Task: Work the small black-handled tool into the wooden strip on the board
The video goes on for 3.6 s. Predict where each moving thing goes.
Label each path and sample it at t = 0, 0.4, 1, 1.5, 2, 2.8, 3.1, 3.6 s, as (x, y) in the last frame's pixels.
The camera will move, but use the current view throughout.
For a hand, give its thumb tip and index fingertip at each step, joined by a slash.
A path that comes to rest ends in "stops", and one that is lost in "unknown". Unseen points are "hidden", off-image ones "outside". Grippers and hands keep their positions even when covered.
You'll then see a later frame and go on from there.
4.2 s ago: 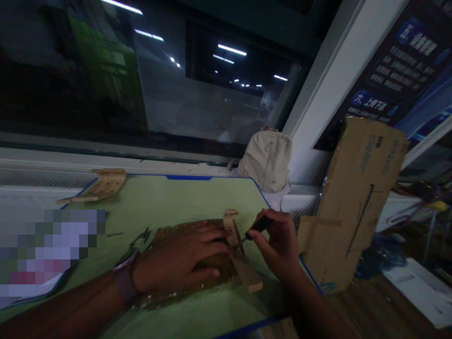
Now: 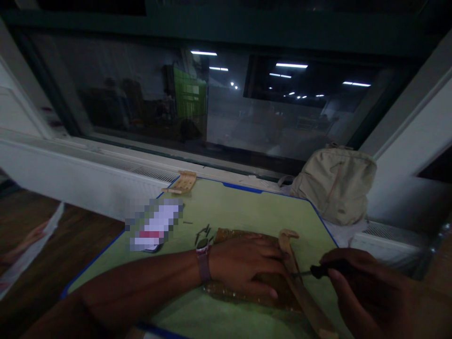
left hand: (283, 307)/(287, 280) (284, 305)/(287, 279) (285, 306)/(296, 284) (285, 306)/(289, 282) (285, 305)/(291, 282) (285, 306)/(294, 283) (284, 304)/(290, 283) (282, 308)/(295, 284)
right hand: (323, 267)/(330, 265) (337, 272)/(334, 256) (333, 265)/(331, 251) (328, 275)/(326, 259) (345, 277)/(341, 270) (332, 273)/(338, 266) (333, 274)/(334, 262) (333, 264)/(346, 258)

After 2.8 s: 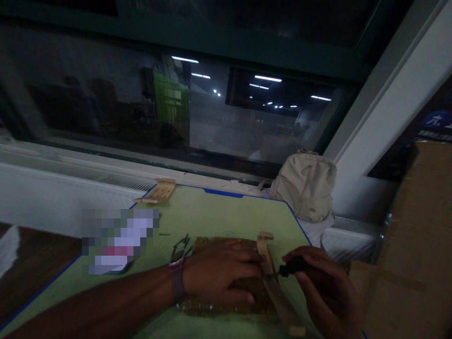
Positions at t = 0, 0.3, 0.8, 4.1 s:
right hand: (300, 270)/(304, 262) (302, 270)/(302, 258) (302, 261)/(311, 253) (306, 270)/(303, 264)

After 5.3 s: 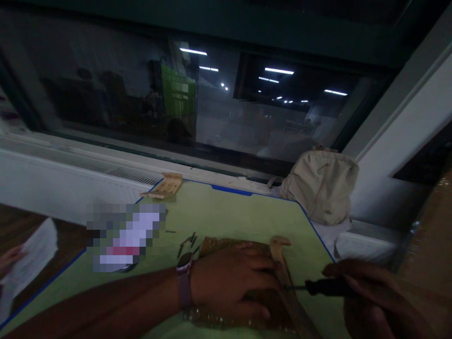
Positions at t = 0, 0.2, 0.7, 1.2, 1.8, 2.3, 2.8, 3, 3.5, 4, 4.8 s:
small black-handled screwdriver: (318, 287) (314, 282) (315, 286) (316, 283) (311, 280) (314, 281) (315, 279) (309, 276) (319, 283) (316, 278) (315, 278)
right hand: (355, 303)/(336, 284) (340, 290)/(329, 276) (334, 291)/(332, 279) (336, 287)/(330, 272) (327, 291)/(324, 273) (332, 292)/(332, 273) (335, 289)/(329, 267) (329, 285)/(320, 263) (325, 282)/(342, 277) (333, 281)/(338, 272) (329, 283)/(325, 264)

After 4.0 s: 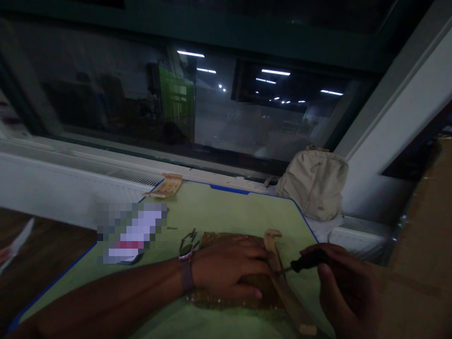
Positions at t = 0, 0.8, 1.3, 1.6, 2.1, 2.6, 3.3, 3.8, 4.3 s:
right hand: (317, 265)/(320, 256) (314, 267)/(310, 250) (318, 265)/(322, 258) (319, 267)/(316, 258) (320, 265)/(313, 256) unknown

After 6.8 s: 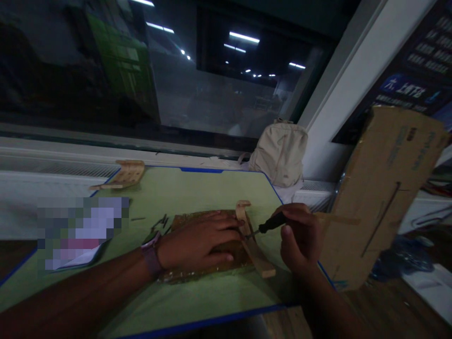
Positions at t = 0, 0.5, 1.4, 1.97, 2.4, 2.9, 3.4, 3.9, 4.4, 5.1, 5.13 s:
right hand: (281, 224)/(282, 217) (278, 215)/(281, 212) (285, 233)/(270, 212) (276, 219)/(276, 207) (282, 226)/(280, 216) (276, 226)/(267, 213) (282, 230)/(279, 223) (273, 219)/(275, 221) (277, 227)/(275, 210) (272, 222)/(278, 213) (273, 221)/(278, 212)

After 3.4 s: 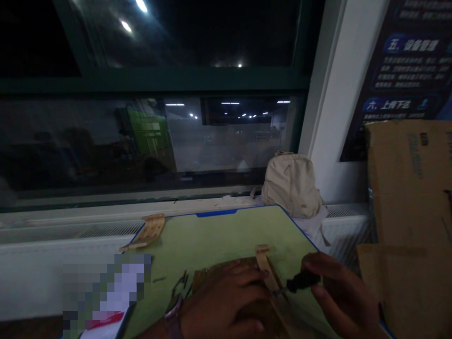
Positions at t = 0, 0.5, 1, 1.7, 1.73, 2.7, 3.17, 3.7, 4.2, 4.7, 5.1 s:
small black-handled screwdriver: (297, 282) (301, 278) (292, 275) (294, 271) (294, 271) (293, 275) (294, 275) (298, 267) (290, 273) (293, 273) (296, 270)
left hand: outside/(277, 304) outside/(277, 304) (268, 334)/(279, 303) (267, 331)/(277, 302) (267, 331)/(277, 302) (269, 332)/(277, 303) (273, 335)/(280, 301) stops
right hand: (310, 279)/(304, 269) (297, 264)/(301, 267) (302, 276)/(294, 254) (296, 268)/(298, 257) (297, 267)/(298, 256) (310, 277)/(300, 259) (297, 271)/(300, 259) (298, 263)/(302, 248) (300, 270)/(295, 254) (311, 268)/(296, 251) (300, 263)/(303, 251)

